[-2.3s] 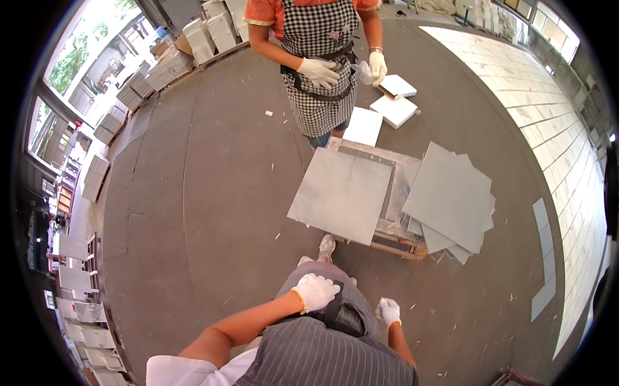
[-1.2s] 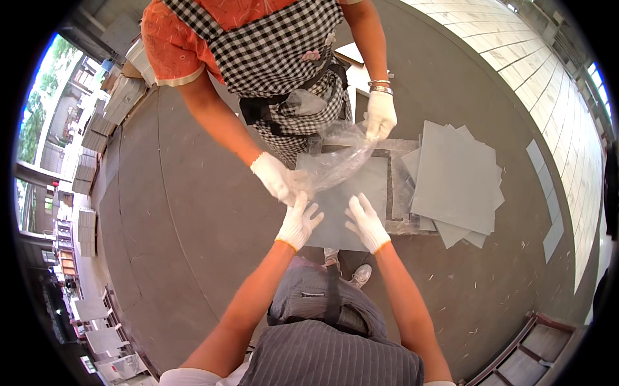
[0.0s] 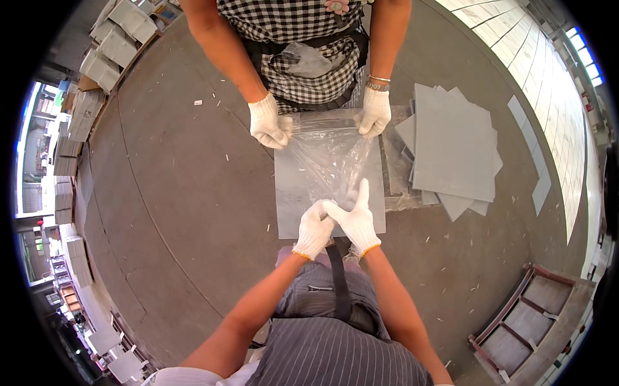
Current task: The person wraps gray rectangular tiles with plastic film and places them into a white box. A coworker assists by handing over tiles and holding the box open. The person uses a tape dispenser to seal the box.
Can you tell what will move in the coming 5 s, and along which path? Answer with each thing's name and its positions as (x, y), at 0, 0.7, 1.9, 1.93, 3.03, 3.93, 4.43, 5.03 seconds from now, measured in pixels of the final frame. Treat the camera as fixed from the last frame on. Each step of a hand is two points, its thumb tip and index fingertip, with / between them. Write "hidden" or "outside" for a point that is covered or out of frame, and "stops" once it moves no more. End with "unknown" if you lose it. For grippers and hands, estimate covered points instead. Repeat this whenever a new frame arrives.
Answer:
clear plastic film: (329, 159) (338, 177) (340, 177) (340, 177) (318, 194) (325, 196) (306, 209) (312, 208)
gray square tile: (453, 144) (453, 144) (453, 144) (453, 144) (443, 155) (478, 156) (350, 186) (316, 190)
left hand: (337, 213)/(335, 208) (293, 211)/(290, 215) (387, 220)/(384, 200) (386, 220)/(382, 200) (367, 235)/(361, 215) (377, 226)/(372, 205) (379, 227)/(373, 210) (380, 228)/(375, 210)
right hand: (333, 202)/(364, 183) (388, 211)/(384, 217) (414, 220)/(417, 225) (433, 215)/(437, 217) (489, 180)/(486, 182) (519, 178)/(514, 171) (420, 216)/(416, 195) (380, 212)/(362, 196)

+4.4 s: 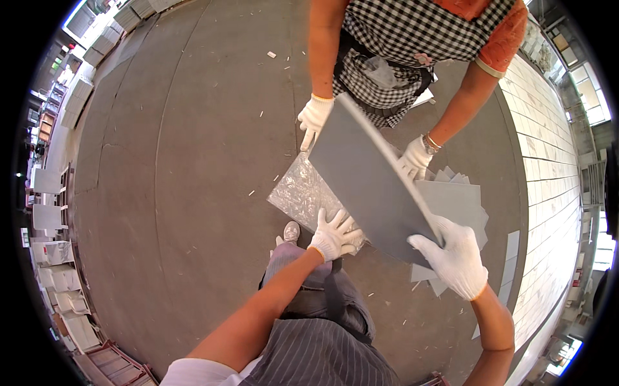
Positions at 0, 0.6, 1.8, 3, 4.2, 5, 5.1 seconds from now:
gray square tile: (372, 183) (336, 171) (343, 185) (350, 176) hidden hidden hidden
gray square tile: (455, 206) (455, 206) (455, 206) (439, 231) (339, 178) stops
clear plastic film: hidden hidden hidden hidden (352, 145) (340, 174) (342, 173)
left hand: (354, 249)/(359, 231) (354, 250)/(359, 233) (288, 203)/(286, 184) (390, 209)/(367, 212) (296, 171)/(287, 154) (287, 179)/(281, 181) (288, 176)/(281, 177)
right hand: (419, 240)/(422, 223) (379, 224)/(374, 200) (331, 238)/(342, 222) (422, 288)/(421, 288) (383, 200)/(383, 198) (364, 220)/(364, 227) (365, 219)/(365, 228)

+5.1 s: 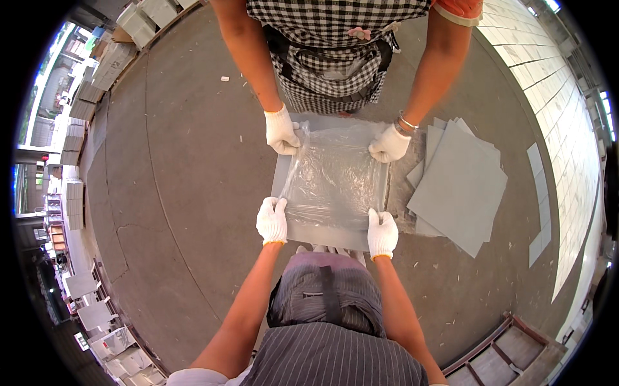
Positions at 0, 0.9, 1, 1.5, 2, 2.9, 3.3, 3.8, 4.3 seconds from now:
clear plastic film: (332, 176) (330, 175) (330, 175) (328, 175) (333, 174) (324, 177) (317, 176) (303, 189) (302, 203)
gray square tile: (458, 187) (458, 187) (458, 187) (458, 187) (458, 187) (481, 191) (460, 209) (327, 172) (297, 179)
left hand: (283, 201)/(277, 204) (279, 198)/(277, 185) (281, 200)/(284, 186) (350, 219)/(352, 204) (364, 227)/(364, 205) (366, 226)/(365, 203) (369, 226)/(367, 204) (368, 231)/(369, 209) (372, 232)/(369, 212)
right hand: (372, 211)/(376, 218) (372, 218)/(381, 223) (372, 218)/(382, 222) (374, 218)/(378, 221) (471, 247)/(480, 255) (516, 225)/(512, 214) (526, 256)/(522, 243) (382, 204)/(374, 175) (376, 217)/(354, 196)

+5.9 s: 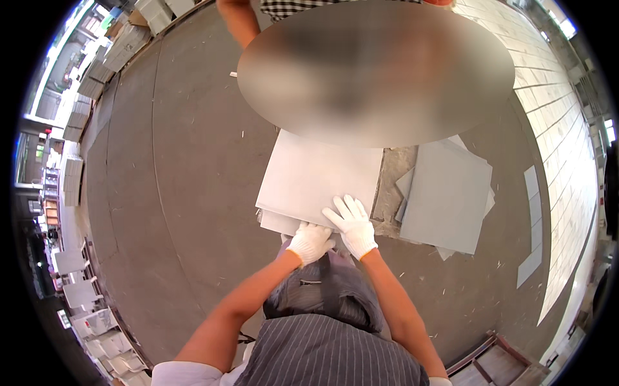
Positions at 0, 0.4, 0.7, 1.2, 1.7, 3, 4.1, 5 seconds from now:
gray square tile: (319, 179) (325, 170) (328, 169) (324, 175) (321, 186) (315, 186) stops
clear plastic film: hidden hidden hidden hidden hidden (316, 152) (323, 173) (322, 177)
left hand: (335, 239)/(331, 227) (308, 238)/(306, 231) (336, 151)/(331, 132) (345, 138)/(334, 120) (343, 156)/(333, 137) (278, 174)/(289, 169) (265, 180)/(260, 176) (272, 195)/(271, 175)
right hand: (342, 224)/(328, 210) (353, 228)/(359, 217) (336, 253)/(328, 252) (333, 229)/(316, 233) (334, 229)/(322, 230) (360, 171)/(361, 172) (363, 212)/(357, 216) (352, 229)/(348, 239)

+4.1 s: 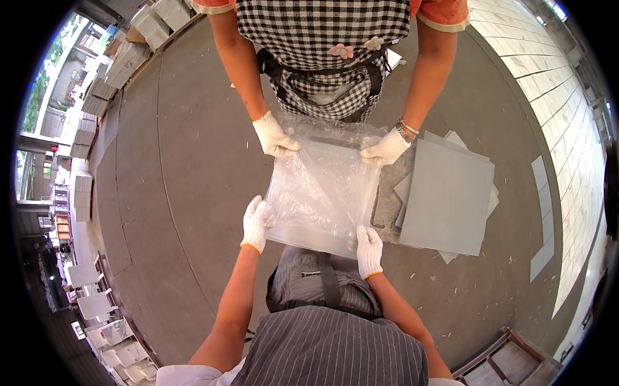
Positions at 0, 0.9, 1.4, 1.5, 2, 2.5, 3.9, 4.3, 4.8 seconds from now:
clear plastic film: (321, 191) (320, 194) (320, 192) (318, 192) (320, 195) (321, 193) (315, 201) (298, 207) (311, 203)
gray square tile: (448, 197) (448, 197) (448, 197) (448, 197) (448, 197) (440, 201) (449, 221) (341, 201) (298, 176)
left hand: (266, 201)/(263, 196) (275, 214)/(272, 196) (316, 229)/(309, 224) (326, 224)/(317, 218) (355, 245)/(348, 219) (355, 246)/(347, 219) (361, 242)/(354, 217) (359, 246)/(356, 222) (361, 249)/(359, 227)
right hand: (361, 226)/(355, 230) (352, 243)/(349, 251) (352, 244)/(355, 256) (353, 244)/(356, 257) (437, 247)/(447, 244) (461, 239)/(478, 243) (485, 260)/(483, 247) (370, 236)/(379, 212) (348, 208)/(323, 185)

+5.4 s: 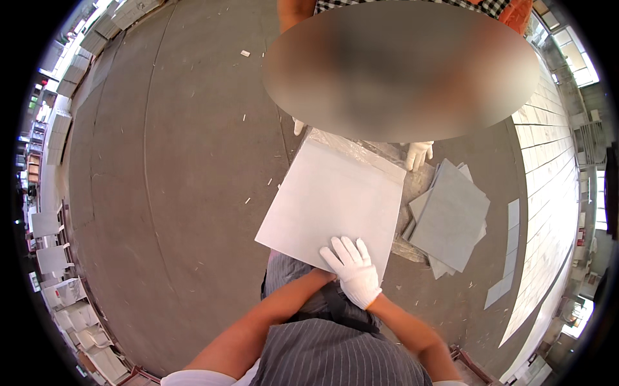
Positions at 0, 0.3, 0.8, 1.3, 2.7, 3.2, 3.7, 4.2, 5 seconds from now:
stack of gray tiles: hidden hidden hidden (344, 198) (346, 204) (353, 224) (371, 200) (368, 181) (356, 192)
gray square tile: (334, 205) (340, 203) (342, 198) (343, 198) (346, 203) (354, 218) hidden hidden hidden
left hand: (354, 258)/(356, 243) (351, 260)/(353, 245) (330, 273)/(330, 266) (292, 213)/(274, 189) (306, 196)/(298, 205) (319, 205)/(308, 217) (302, 175)/(296, 161) (324, 177)/(323, 154) (313, 168)/(305, 141)
right hand: (342, 268)/(326, 249) (344, 256)/(331, 239) (340, 252)/(328, 236) (363, 254)/(372, 238) (371, 243)/(368, 241) (394, 249)/(384, 251) (436, 202)/(423, 211) (439, 187)/(425, 182) (418, 179)/(399, 171)

